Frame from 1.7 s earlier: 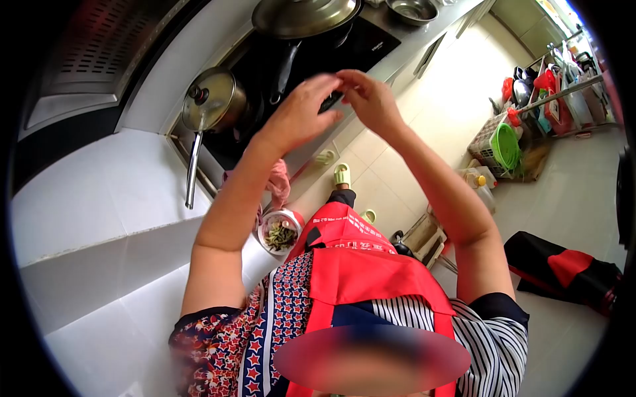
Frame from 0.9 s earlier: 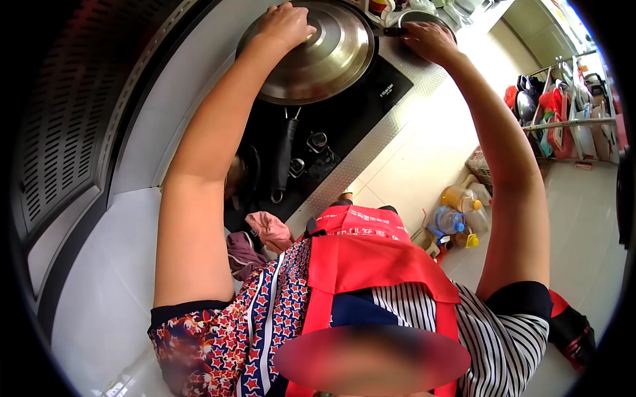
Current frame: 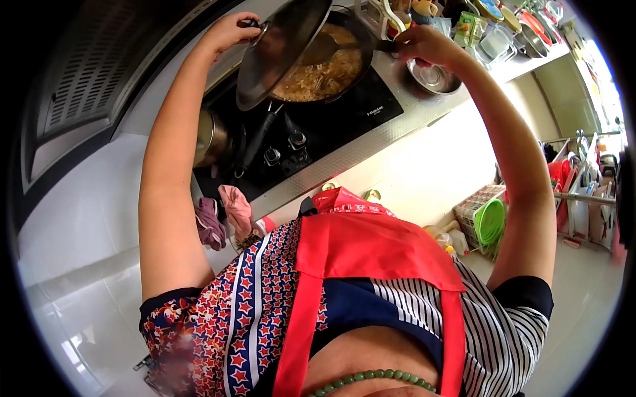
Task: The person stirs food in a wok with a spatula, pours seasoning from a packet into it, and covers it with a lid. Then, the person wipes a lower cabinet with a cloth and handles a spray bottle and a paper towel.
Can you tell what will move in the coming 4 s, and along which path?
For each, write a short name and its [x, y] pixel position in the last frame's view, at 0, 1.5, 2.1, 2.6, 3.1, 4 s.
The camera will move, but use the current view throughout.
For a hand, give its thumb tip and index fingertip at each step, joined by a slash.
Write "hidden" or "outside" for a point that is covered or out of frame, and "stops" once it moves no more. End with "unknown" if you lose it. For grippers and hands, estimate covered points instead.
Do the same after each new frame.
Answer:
large steel wok lid: [282, 50] [252, 67] [226, 89] hidden hidden [237, 83]
metal spatula with wooden handle: [366, 45] [377, 27] [327, 39] hidden hidden [351, 102]
left hand: [257, 31]/[260, 21] [227, 78]/[224, 64] [209, 107]/[202, 88] unknown
right hand: [401, 53]/[396, 51] [424, 35]/[422, 29] [375, 30]/[357, 19] unknown

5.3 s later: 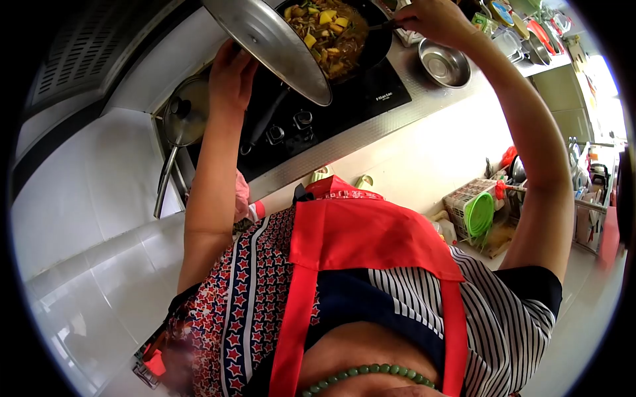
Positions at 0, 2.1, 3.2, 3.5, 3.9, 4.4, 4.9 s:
large steel wok lid: [264, 44] hidden [227, 69] [236, 64] [245, 58] [240, 56] [230, 62]
metal spatula with wooden handle: [380, 27] hidden [354, 36] [398, 31] [412, 26] [389, 22] [369, 15]

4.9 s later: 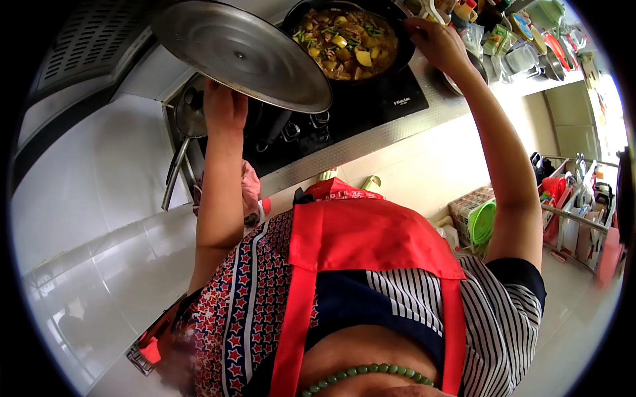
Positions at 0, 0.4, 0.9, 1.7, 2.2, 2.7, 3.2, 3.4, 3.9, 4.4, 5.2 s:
large steel wok lid: [241, 57] [230, 62] [230, 63] [243, 62] [264, 54] [327, 49] [313, 56] [339, 60] hidden hidden [400, 90]
metal spatula with wooden handle: [386, 16] [369, 40] [389, 71] [385, 61] [403, 57] [426, 104] [284, 82] stops
left hand: [234, 71]/[226, 56] [210, 72]/[214, 59] [208, 77]/[217, 64] [224, 74]/[229, 62] [241, 67]/[248, 55] [303, 56]/[311, 45] [286, 58]/[308, 46] [312, 58]/[333, 49] unknown
right hand: [412, 35]/[405, 21] [409, 57]/[396, 45] [444, 104]/[430, 87] [421, 97]/[420, 82] [435, 105]/[435, 86] [444, 109]/[433, 103] [423, 78]/[411, 78] [448, 75]/[441, 71] [458, 55]/[452, 52] [440, 47]/[439, 45] [443, 47]/[432, 55]

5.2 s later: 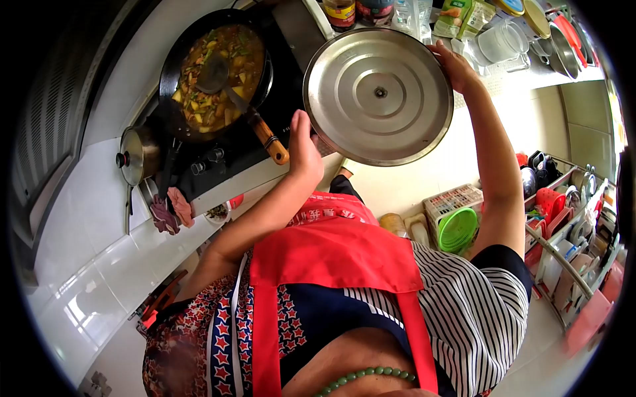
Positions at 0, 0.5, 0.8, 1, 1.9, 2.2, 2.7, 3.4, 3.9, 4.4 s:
blue and white seasoning packet: [412, 19] [412, 19] [419, 16] [431, 14] [313, 25] [252, 43] [234, 53] [228, 56] [230, 52] [233, 51]
left hand: [302, 115]/[306, 105] [411, 82]/[408, 69] [414, 15]/[402, 24] [414, 15]/[401, 24] [292, 63]/[299, 47] [235, 80]/[245, 64] [229, 85]/[239, 72] [224, 90]/[233, 75] [227, 87]/[233, 72] [234, 86]/[238, 71]
right hand: [439, 40]/[426, 47] [427, 26]/[428, 30] [423, 25]/[427, 29] [441, 22]/[441, 27] [322, 70]/[335, 23] [253, 75]/[264, 42] [231, 83]/[238, 54] [229, 86]/[238, 56] [238, 83]/[250, 57] [240, 81]/[251, 54]

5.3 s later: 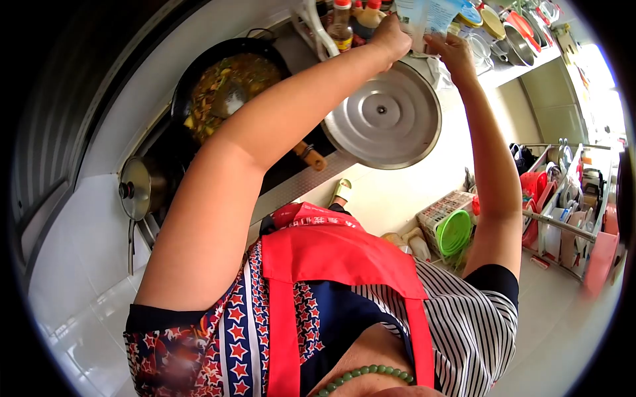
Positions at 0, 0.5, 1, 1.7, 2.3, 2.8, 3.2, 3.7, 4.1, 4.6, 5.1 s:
metal spatula with wooden handle: [274, 131] [274, 131] [274, 131] [262, 121] [257, 135] [261, 136] [264, 139] [240, 121] [268, 80] [260, 73] [249, 41]
blue and white seasoning packet: [429, 20] [410, 42] [418, 39] [396, 43] stops
left hand: [407, 37]/[405, 20] [417, 50]/[413, 43] [438, 68]/[440, 57] [262, 173]/[268, 155] [248, 194]/[260, 168] [259, 185]/[268, 169] [256, 191]/[264, 172] [249, 193]/[251, 136] [281, 143]/[284, 86] [282, 122]/[266, 74] [279, 79]/[248, 27]
right hand: [425, 37]/[429, 42] [420, 53]/[419, 55] [425, 50]/[424, 38] [284, 153]/[284, 136] [258, 175]/[268, 155] [263, 168]/[271, 152] [263, 168]/[270, 152] [247, 150]/[249, 130] [269, 93]/[275, 89] [282, 84]/[269, 71] [270, 36]/[263, 27]

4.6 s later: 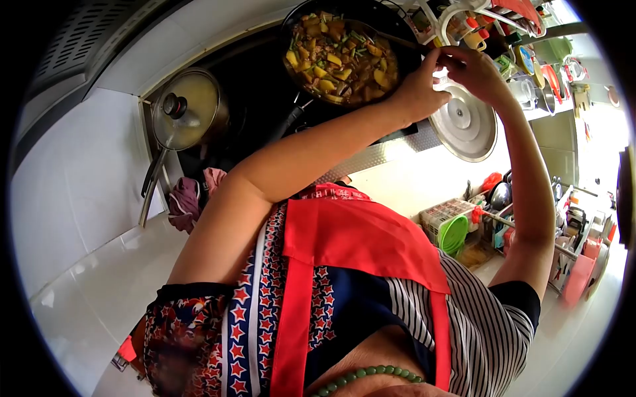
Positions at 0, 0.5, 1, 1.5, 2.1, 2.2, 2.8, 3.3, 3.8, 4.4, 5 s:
metal spatula with wooden handle: [409, 45] [413, 14] [367, 5] [414, 54] [362, 48] [368, 57] [420, 91] [372, 82] [401, 71] [394, 71] [446, 64]
left hand: [450, 99]/[442, 54] [471, 70]/[459, 16] [425, 51]/[387, 3] [471, 106]/[452, 50] [430, 88]/[385, 34] [439, 106]/[399, 46] [472, 163]/[467, 85] [413, 123]/[410, 90] [456, 129]/[439, 61] [439, 118]/[422, 65] [484, 125]/[475, 66]
right hand: [452, 69]/[441, 52] [463, 32]/[453, 19] [418, 15]/[394, 2] [489, 60]/[465, 46] [419, 34]/[397, 29] [432, 48]/[411, 42] [499, 118]/[487, 93] [413, 103]/[405, 87] [459, 92]/[451, 72] [432, 83]/[429, 74] [491, 87]/[485, 72]

